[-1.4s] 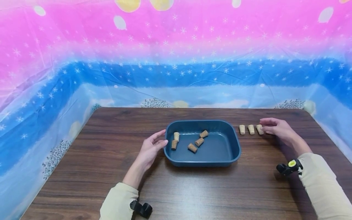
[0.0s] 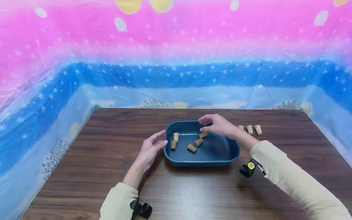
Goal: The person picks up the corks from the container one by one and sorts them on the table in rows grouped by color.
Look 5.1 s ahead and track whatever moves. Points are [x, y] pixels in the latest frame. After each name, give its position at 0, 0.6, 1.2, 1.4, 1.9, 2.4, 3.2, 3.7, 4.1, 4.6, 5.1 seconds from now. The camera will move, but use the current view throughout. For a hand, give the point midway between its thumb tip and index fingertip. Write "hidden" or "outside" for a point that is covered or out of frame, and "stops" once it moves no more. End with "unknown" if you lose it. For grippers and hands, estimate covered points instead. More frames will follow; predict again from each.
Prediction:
light beige cork: [176, 137] [176, 137] [176, 137] [175, 136] [175, 137] [176, 135] [178, 131] [192, 127] [206, 124] [219, 120] [232, 116]
right hand: [196, 125] [178, 133] [173, 135] [173, 135] [172, 136] [172, 134] [175, 130] [189, 125] [201, 122] [214, 118] [227, 115]

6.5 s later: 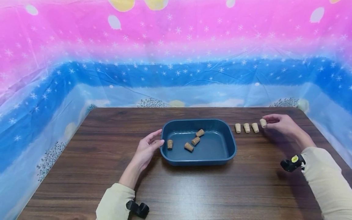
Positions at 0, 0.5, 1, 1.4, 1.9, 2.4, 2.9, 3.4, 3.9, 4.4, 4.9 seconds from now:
right hand: [255, 121] [257, 125] [257, 126] [256, 126] [256, 125] [256, 124] [247, 112] [218, 118] [196, 130] [186, 140] [184, 145]

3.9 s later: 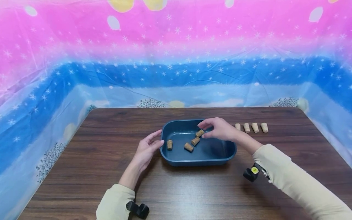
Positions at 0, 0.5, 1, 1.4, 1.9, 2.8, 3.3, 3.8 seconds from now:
brown cork: [189, 147] [189, 147] [189, 148] [188, 147] [189, 141] [219, 126] [232, 128] [240, 136]
right hand: [196, 130] [186, 140] [184, 145] [183, 145] [184, 139] [213, 125] [225, 126] [233, 135]

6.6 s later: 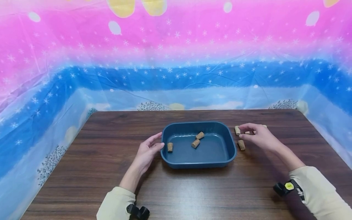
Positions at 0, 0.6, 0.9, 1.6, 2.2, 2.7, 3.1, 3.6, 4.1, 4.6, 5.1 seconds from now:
brown cork: [195, 144] [195, 144] [195, 144] [195, 148] [194, 149] [193, 150] [194, 144] [203, 137] [216, 132] [231, 128] [243, 133]
right hand: [232, 130] [207, 132] [195, 138] [191, 145] [188, 149] [187, 149] [188, 144] [197, 136] [211, 131] [224, 129] [236, 133]

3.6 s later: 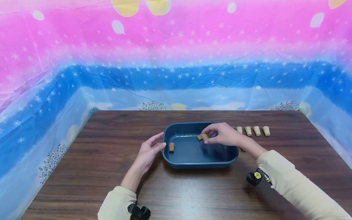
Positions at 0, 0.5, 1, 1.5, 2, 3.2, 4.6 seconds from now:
brown cork: [205, 137] [219, 132] [233, 129] [245, 134] [252, 142] stops
right hand: [199, 136] [213, 132] [226, 130] [238, 134] [244, 141] [244, 142] [230, 128]

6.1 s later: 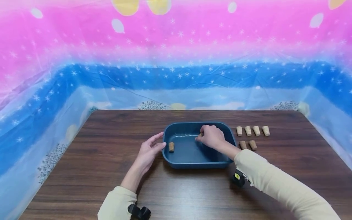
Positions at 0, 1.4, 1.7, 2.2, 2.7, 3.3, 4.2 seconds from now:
brown cork: [200, 137] [198, 140] [200, 137] [213, 131] [229, 126] [249, 131] [262, 143]
right hand: [195, 137] [191, 138] [194, 136] [207, 130] [223, 125] [242, 129] [255, 141]

